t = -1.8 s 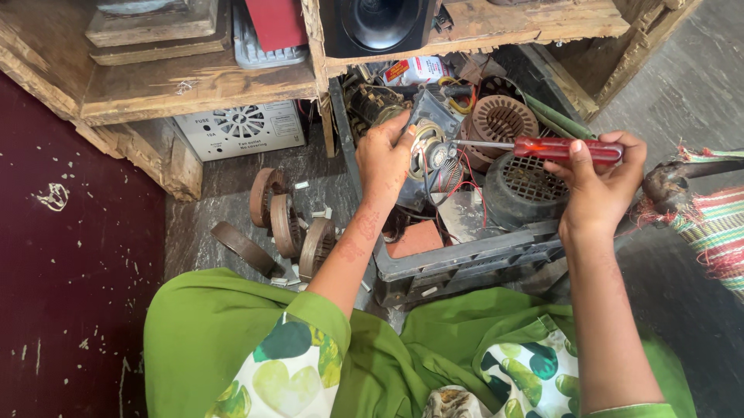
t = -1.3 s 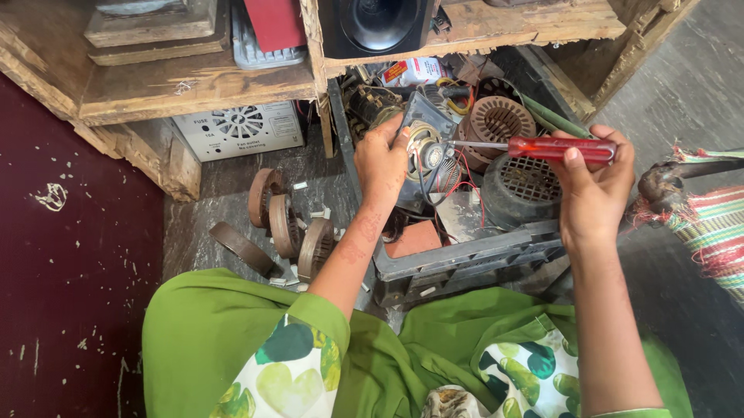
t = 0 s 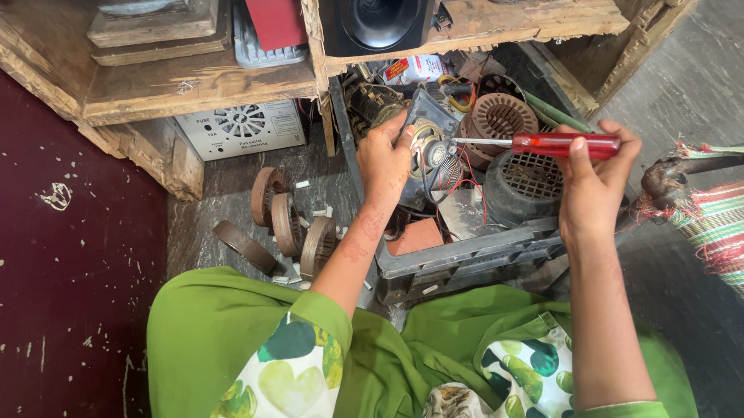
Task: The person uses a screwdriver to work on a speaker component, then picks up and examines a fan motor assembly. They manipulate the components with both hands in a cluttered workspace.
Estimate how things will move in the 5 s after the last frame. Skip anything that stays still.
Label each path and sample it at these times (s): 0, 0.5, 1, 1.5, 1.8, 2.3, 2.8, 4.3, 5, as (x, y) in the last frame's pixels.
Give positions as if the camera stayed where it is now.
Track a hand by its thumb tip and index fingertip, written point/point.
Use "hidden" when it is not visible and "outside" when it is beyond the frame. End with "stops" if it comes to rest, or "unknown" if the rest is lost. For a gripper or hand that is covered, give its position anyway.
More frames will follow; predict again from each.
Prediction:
red-handled screwdriver: (541, 144) (534, 146) (540, 139) (538, 142) (540, 143) (542, 147) (547, 138) (557, 144) (544, 145)
right hand: (581, 135)/(605, 122) (576, 139)/(594, 133) (570, 152)/(620, 113) (575, 146)/(602, 130) (583, 139)/(602, 141) (594, 122)/(599, 145) (579, 137)/(613, 122) (599, 131)/(617, 141) (580, 140)/(605, 130)

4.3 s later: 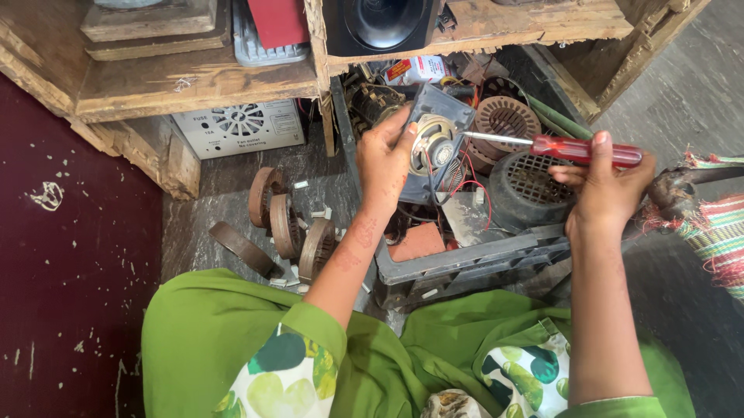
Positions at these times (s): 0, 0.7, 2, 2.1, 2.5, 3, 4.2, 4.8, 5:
red-handled screwdriver: (558, 147) (545, 149) (547, 153) (550, 152) (544, 149) (544, 148) (530, 144) (538, 150) (549, 150)
small speaker in black frame: (435, 143) (431, 147) (429, 150) (430, 151) (430, 147) (427, 148) (422, 152) stops
left hand: (416, 124)/(413, 102) (414, 131)/(409, 110) (409, 131)/(406, 110) (412, 134)/(408, 111) (412, 132)/(406, 110) (407, 131)/(402, 110) (405, 133)/(400, 115) (410, 139)/(407, 119) (406, 133)/(400, 114)
right hand: (601, 136)/(618, 146) (582, 145)/(607, 135) (585, 151)/(607, 138) (579, 156)/(627, 131) (576, 151)/(606, 141) (578, 150)/(608, 135) (550, 145)/(597, 118) (571, 130)/(597, 143) (599, 134)/(612, 148)

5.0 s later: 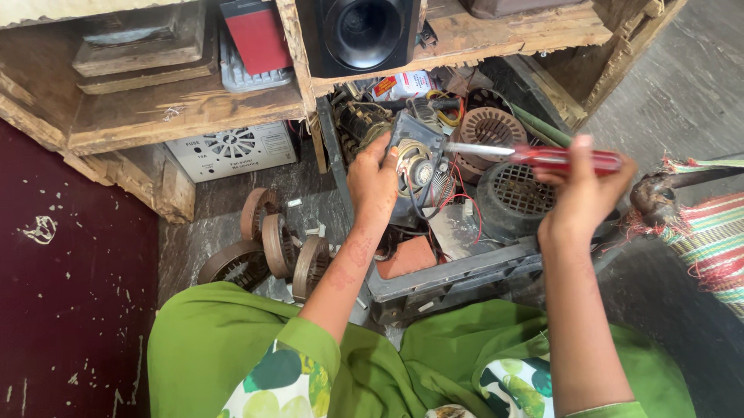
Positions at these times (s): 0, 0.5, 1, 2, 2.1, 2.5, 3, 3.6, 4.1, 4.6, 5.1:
red-handled screwdriver: (538, 157) (512, 154) (535, 144) (508, 147) (507, 148) (505, 148) (522, 151) (523, 150) (518, 145) (513, 146) (520, 146)
left hand: (396, 147)/(389, 129) (396, 148)/(392, 134) (399, 148)/(396, 135) (398, 149)/(394, 136) (399, 149)/(393, 135) (399, 148)/(395, 132) (409, 154)/(405, 129) (411, 154)/(407, 128) (412, 153)/(402, 127) (413, 151)/(401, 124) (415, 150)/(408, 123)
right hand: (586, 139)/(600, 152) (555, 140)/(572, 139) (588, 139)/(605, 143) (548, 141)/(575, 141) (547, 141)/(575, 142) (539, 150)/(575, 143) (555, 145)/(593, 146) (571, 143)/(580, 146) (563, 142)/(578, 129) (549, 160)/(594, 121) (555, 146)/(589, 124)

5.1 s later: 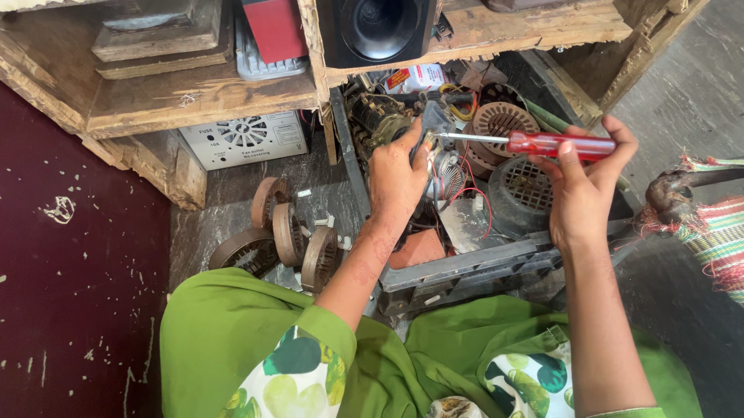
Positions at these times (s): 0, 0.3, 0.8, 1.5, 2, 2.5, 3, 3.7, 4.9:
red-handled screwdriver: (532, 143) (515, 140) (506, 136) (510, 139) (522, 142) (528, 149) (526, 153) (533, 151) (522, 145)
small speaker in black frame: (437, 153) (428, 151) (421, 149) (425, 146) (431, 147) (436, 149) (436, 148) (440, 151) (435, 147)
left hand: (426, 144)/(420, 116) (415, 140)/(402, 115) (411, 135)/(397, 112) (413, 141)/(400, 114) (422, 144)/(411, 112) (426, 148)/(421, 116) (428, 150)/(419, 117) (434, 152)/(427, 119) (427, 143)/(417, 109)
right hand: (569, 143)/(604, 122) (562, 144)/(568, 140) (549, 146)/(572, 112) (565, 139)/(561, 133) (577, 145)/(593, 130) (586, 135)/(595, 139) (573, 146)/(582, 151) (591, 138)/(585, 152) (576, 148)/(580, 140)

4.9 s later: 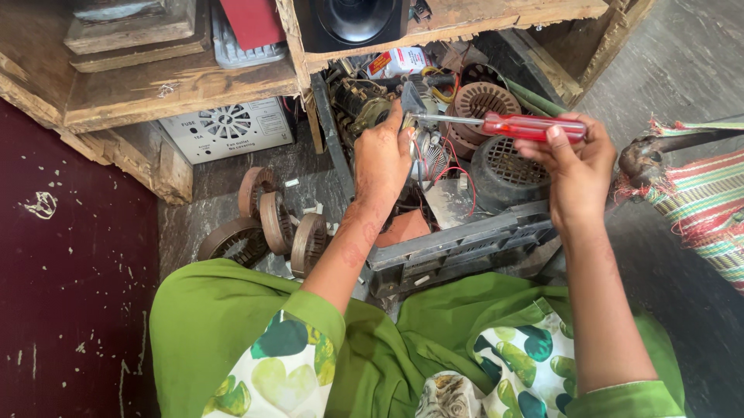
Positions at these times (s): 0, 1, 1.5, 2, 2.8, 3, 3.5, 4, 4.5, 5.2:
right hand: (557, 126)/(561, 118) (563, 114)/(548, 128) (556, 123)/(554, 127) (549, 131)/(571, 105) (566, 130)/(572, 114) (572, 120)/(564, 121) (556, 131)/(571, 119) (550, 136)/(572, 123) (561, 115)/(547, 134) (566, 112)/(555, 138)

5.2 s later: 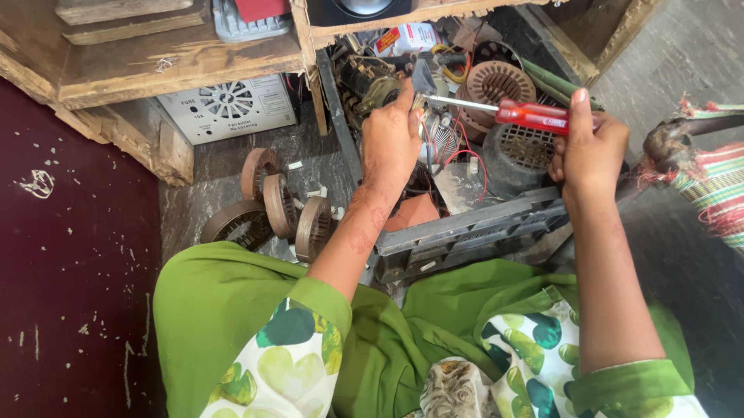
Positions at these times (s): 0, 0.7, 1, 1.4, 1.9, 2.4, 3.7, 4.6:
right hand: (581, 94)/(569, 123) (566, 113)/(573, 115) (562, 107)/(561, 116) (568, 116)/(585, 103) (579, 102)/(588, 101) (584, 98)/(575, 107) (575, 101)/(576, 101) (578, 117)/(601, 100)

